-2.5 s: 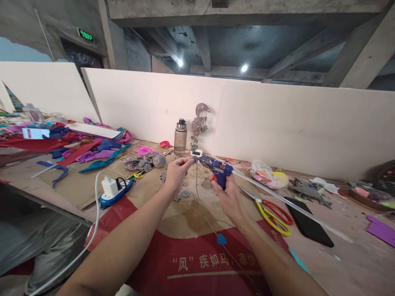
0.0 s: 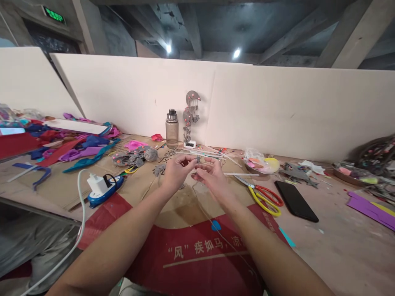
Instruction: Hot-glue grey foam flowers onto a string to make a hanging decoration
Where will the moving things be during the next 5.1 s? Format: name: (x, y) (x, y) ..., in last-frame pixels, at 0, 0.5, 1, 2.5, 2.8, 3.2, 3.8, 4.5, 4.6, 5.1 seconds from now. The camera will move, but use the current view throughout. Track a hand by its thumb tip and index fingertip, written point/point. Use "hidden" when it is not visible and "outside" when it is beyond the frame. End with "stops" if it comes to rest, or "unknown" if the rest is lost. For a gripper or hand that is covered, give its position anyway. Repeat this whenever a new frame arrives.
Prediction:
blue hot glue gun: (206, 173) (201, 175) (201, 175) (201, 175) (201, 175) (201, 175) (201, 175) (209, 176) (209, 176) (215, 156)
grey foam flower with grey string: (198, 164) (200, 165) (202, 167) (199, 168) (200, 167) (202, 168) (195, 162) (181, 147) stops
left hand: (196, 160)/(195, 162) (199, 164)/(197, 168) (203, 167)/(201, 169) (196, 168)/(196, 170) (199, 167)/(197, 169) (202, 167)/(199, 170) (196, 162)/(193, 164) (181, 149)/(178, 149) (182, 150)/(179, 150) (183, 151)/(179, 154)
right hand: (199, 167)/(206, 160) (204, 164)/(205, 166) (205, 167)/(204, 168) (204, 173)/(202, 174) (204, 170)/(205, 174) (205, 168)/(207, 171) (203, 170)/(201, 171) (213, 181)/(217, 184) (213, 185)/(215, 186) (212, 168)/(211, 161)

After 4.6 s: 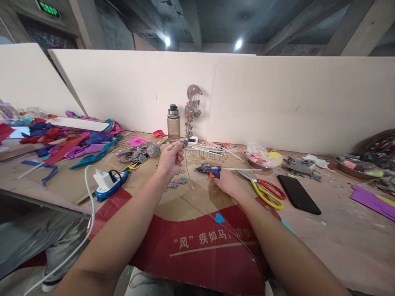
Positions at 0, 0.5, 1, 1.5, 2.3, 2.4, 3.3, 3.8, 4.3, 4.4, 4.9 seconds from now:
blue hot glue gun: (211, 170) (217, 150) (211, 153) (209, 153) (210, 153) (210, 154) (211, 170) (208, 172) stops
grey foam flower with grey string: (185, 142) (185, 145) (188, 146) (189, 147) (189, 147) (188, 147) (194, 151) (199, 155) (201, 159) (202, 159) (205, 162)
left hand: (184, 145)/(182, 145) (185, 146)/(181, 149) (187, 148)/(184, 150) (190, 148)/(187, 151) (190, 148)/(187, 151) (189, 148)/(187, 151) (194, 151)/(192, 153) (197, 155)/(196, 157) (201, 158)/(198, 160) (201, 159)/(199, 160) (206, 162)/(204, 162)
right hand: (215, 179)/(218, 180) (214, 163)/(214, 155) (209, 166)/(207, 160) (209, 166)/(207, 161) (209, 165)/(208, 161) (209, 165)/(208, 160) (212, 168)/(217, 169) (200, 160)/(203, 161) (203, 160)/(206, 164) (204, 160)/(206, 162) (208, 163)/(209, 166)

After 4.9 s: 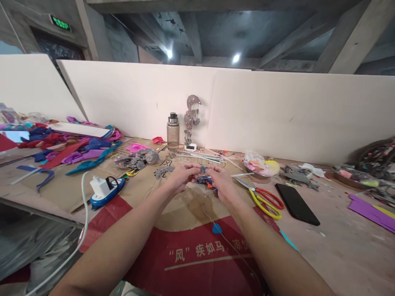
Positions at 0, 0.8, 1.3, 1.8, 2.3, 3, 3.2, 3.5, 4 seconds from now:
grey foam flower with grey string: (203, 169) (202, 174) (204, 176) (204, 177) (202, 174) (203, 173) (203, 174) (202, 174) (192, 163)
left hand: (204, 170)/(203, 170) (201, 174)/(200, 176) (204, 174)/(203, 180) (203, 182)/(203, 183) (200, 176)/(199, 178) (201, 178)/(200, 182) (201, 178)/(200, 182) (200, 177)/(200, 180) (192, 164)/(190, 167)
right hand: (206, 171)/(207, 174) (205, 173)/(203, 176) (207, 177)/(207, 181) (207, 179)/(207, 183) (207, 175)/(206, 175) (206, 172)/(205, 175) (206, 173)/(204, 176) (206, 173)/(203, 176) (200, 179)/(196, 178)

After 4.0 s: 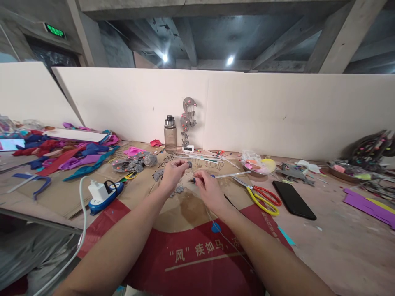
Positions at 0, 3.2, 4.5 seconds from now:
blue hot glue gun: (202, 178) (204, 182) (207, 167)
grey foam flower with grey string: (189, 164) (181, 153) (187, 160)
left hand: (189, 165)/(187, 168) (182, 154)/(180, 155) (190, 162)/(187, 163)
right hand: (198, 179)/(194, 178) (210, 189)/(211, 188) (207, 177)/(208, 171)

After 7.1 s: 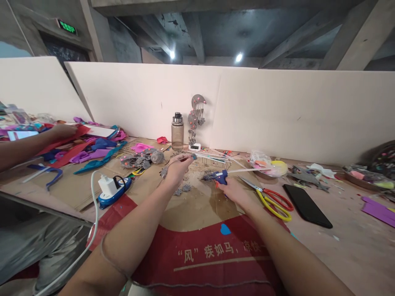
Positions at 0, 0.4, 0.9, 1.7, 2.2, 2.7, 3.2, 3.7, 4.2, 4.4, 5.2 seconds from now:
blue hot glue gun: (218, 177) (206, 179) stops
grey foam flower with grey string: (193, 157) (196, 160) (200, 162) (202, 162) (202, 161) (203, 161) (204, 161) (203, 161) (202, 161) (202, 162) (203, 165)
left hand: (196, 157)/(192, 159) (194, 162)/(198, 160) (196, 162)/(199, 161) (199, 163)/(200, 162) (200, 163)/(199, 162) (203, 163)/(200, 162) (205, 163)/(202, 165) (203, 162)/(201, 165) (202, 162)/(200, 165) (203, 162)/(200, 165) (202, 167)/(201, 168)
right hand: (219, 182)/(222, 186) (206, 166)/(206, 173) (201, 164)/(204, 166) (203, 165)/(209, 164) (203, 165)/(206, 166) (205, 164)/(206, 169) (206, 163)/(205, 168) (206, 164)/(207, 169) (205, 163)/(205, 166) (205, 164)/(204, 166) (205, 167)/(205, 169)

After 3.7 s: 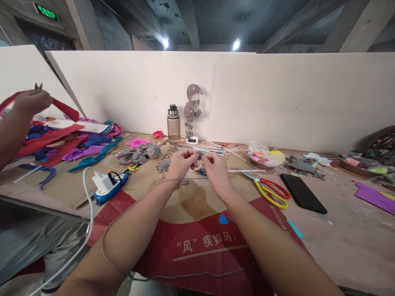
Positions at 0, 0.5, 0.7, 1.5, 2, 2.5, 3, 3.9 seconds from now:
grey foam flower with grey string: (199, 154) (198, 154) (199, 154) (200, 158) (201, 158) (201, 162) (198, 157) (186, 147)
left hand: (200, 154)/(197, 158) (199, 155)/(197, 158) (200, 155)/(197, 158) (199, 159)/(198, 161) (201, 159)/(197, 162) (199, 163)/(202, 161) (197, 159)/(196, 160) (188, 146)/(185, 148)

